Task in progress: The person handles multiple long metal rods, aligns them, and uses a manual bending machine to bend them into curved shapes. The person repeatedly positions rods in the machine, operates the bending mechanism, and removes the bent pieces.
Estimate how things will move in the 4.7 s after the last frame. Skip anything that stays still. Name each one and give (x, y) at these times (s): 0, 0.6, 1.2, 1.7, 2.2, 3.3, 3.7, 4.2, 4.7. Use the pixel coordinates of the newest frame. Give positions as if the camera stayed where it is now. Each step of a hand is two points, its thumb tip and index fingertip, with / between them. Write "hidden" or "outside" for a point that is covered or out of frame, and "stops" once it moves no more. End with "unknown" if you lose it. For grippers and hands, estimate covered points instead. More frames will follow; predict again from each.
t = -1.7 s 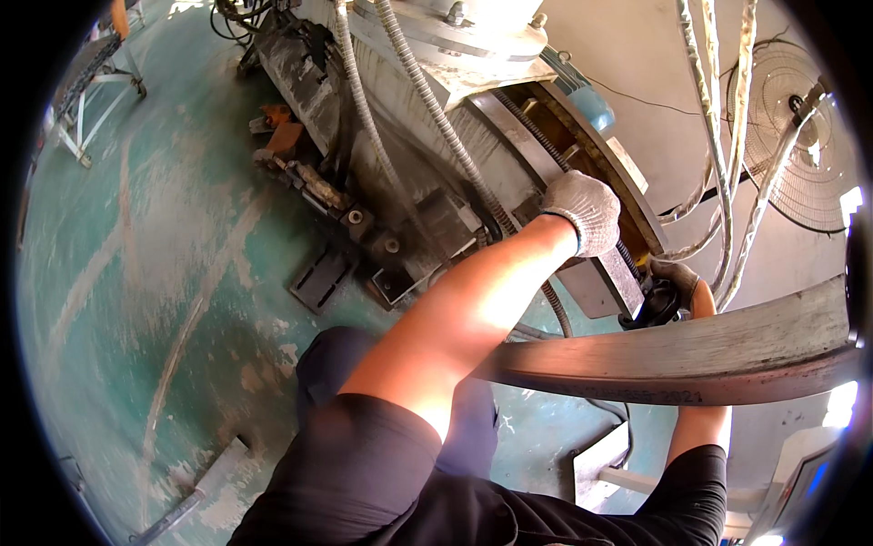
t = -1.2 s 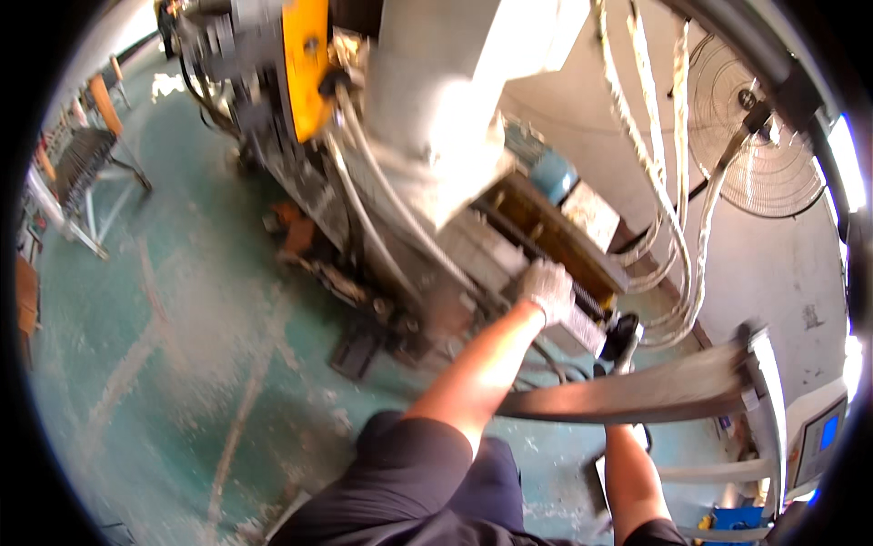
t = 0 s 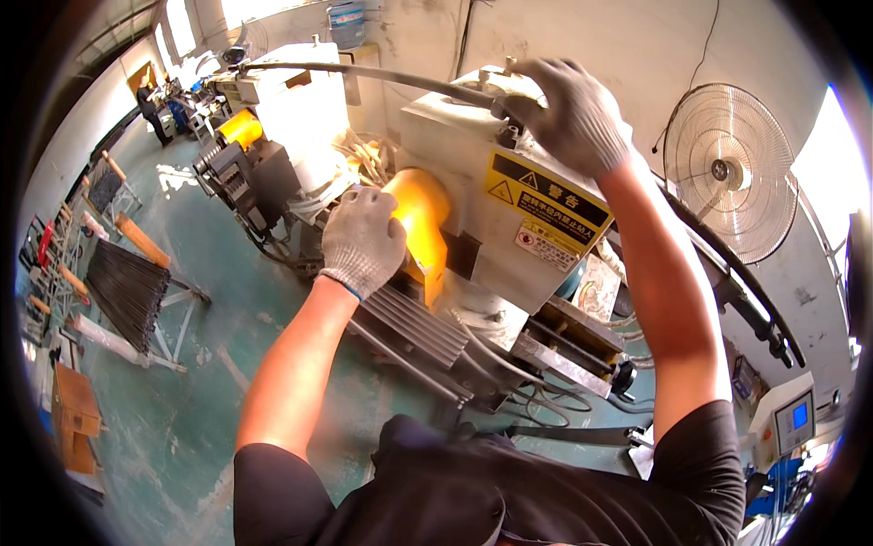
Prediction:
black hex nut: (620, 165) (620, 165) (620, 165) (616, 166) (606, 161) (600, 154) (589, 148) (573, 137) (560, 129)
left hand: (390, 222)/(389, 207) (399, 239)/(394, 227) (397, 241)/(395, 232) (390, 240)/(392, 233) (396, 247)/(400, 236) stops
right hand: (522, 107)/(526, 87) (508, 77)/(523, 74) (653, 148)/(656, 111) (637, 142)/(647, 99) (626, 142)/(644, 118) (625, 117)/(644, 72) (608, 142)/(626, 104) (592, 135)/(608, 105) (584, 131)/(602, 104)

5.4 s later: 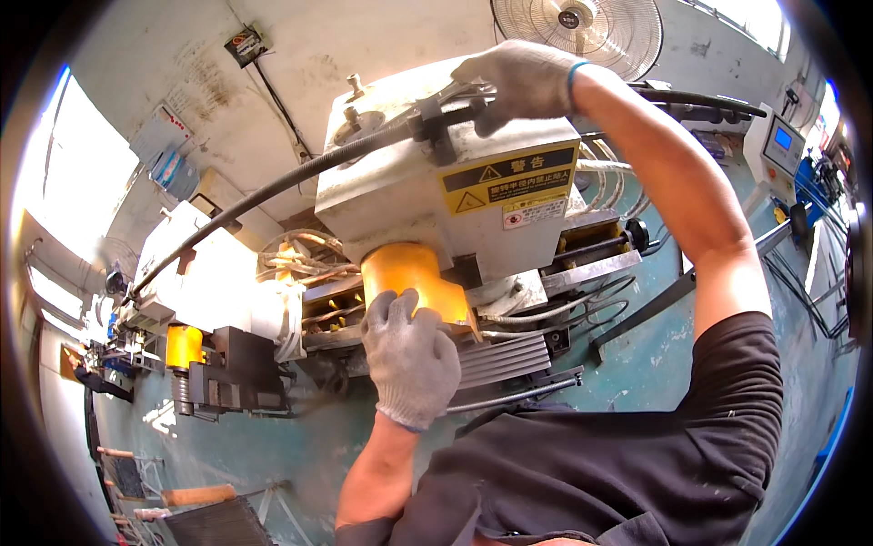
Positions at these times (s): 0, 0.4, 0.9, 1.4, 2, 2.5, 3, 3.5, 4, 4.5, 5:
large steel adjustable wrench: (443, 93) (443, 93) (443, 93) hidden hidden hidden (387, 3) (446, 47) (418, 81) (465, 110) (464, 29)
black hex nut: (479, 106) (475, 110) (475, 110) (455, 111) (457, 113) (458, 115) (458, 115) (453, 119) (431, 158) (436, 163) (475, 104)
left hand: (431, 333)/(436, 321) (430, 333)/(435, 320) (433, 331)/(438, 318) (431, 334)/(435, 319) (429, 332)/(433, 319) (433, 332)/(437, 319) (428, 332)/(434, 319) (431, 334)/(435, 323) (438, 336)/(439, 338) (465, 363)/(467, 361) (464, 379)/(468, 381)
right hand: (481, 67)/(477, 31) (473, 75)/(472, 45) (487, 12)/(489, 3) (461, 114)/(439, 84) (424, 98)/(423, 84) (421, 100)/(399, 90) (403, 22)/(408, 35) outside outside outside outside

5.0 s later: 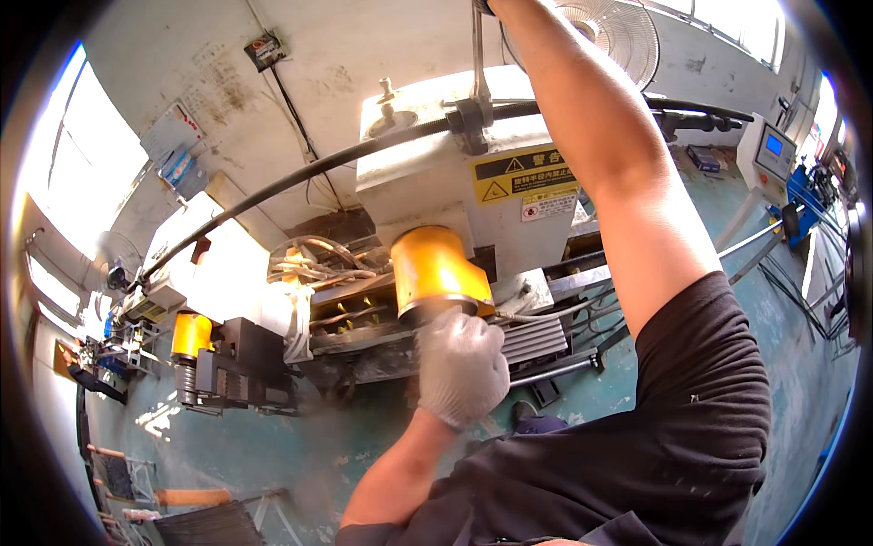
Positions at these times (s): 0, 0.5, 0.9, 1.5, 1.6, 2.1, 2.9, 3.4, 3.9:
large steel adjustable wrench: (477, 48) (520, 16) (513, 95) (520, 20) (500, 12) (437, 44) (439, 97) (515, 68) (510, 67)
black hex nut: (484, 113) (488, 113) (478, 119) (470, 132) (470, 132) (470, 132) (470, 132) (476, 121) (467, 125)
left hand: (486, 349)/(490, 349) (476, 349)/(483, 347) (484, 355)/(485, 356) (490, 358)/(491, 361) (491, 357)/(493, 360) (487, 357)/(489, 359) (478, 356)/(482, 361) (471, 358)/(479, 358) (485, 367)/(485, 371)
right hand: outside outside (559, 35)/(552, 48) outside outside outside outside/(433, 10) outside/(551, 7) outside

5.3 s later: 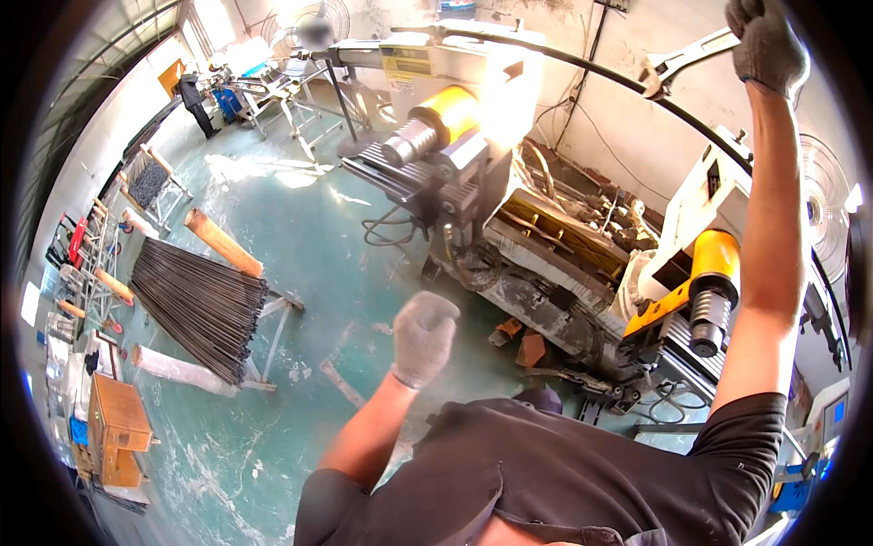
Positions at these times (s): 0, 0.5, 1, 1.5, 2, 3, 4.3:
large steel adjustable wrench: (698, 51) (463, 6) (458, 0) (495, 17) (380, 42) outside (453, 16)
left hand: (445, 317)/(452, 315) (350, 169)/(354, 163) (397, 157)/(396, 156) (399, 161)/(402, 157) (401, 165)/(403, 161) stops

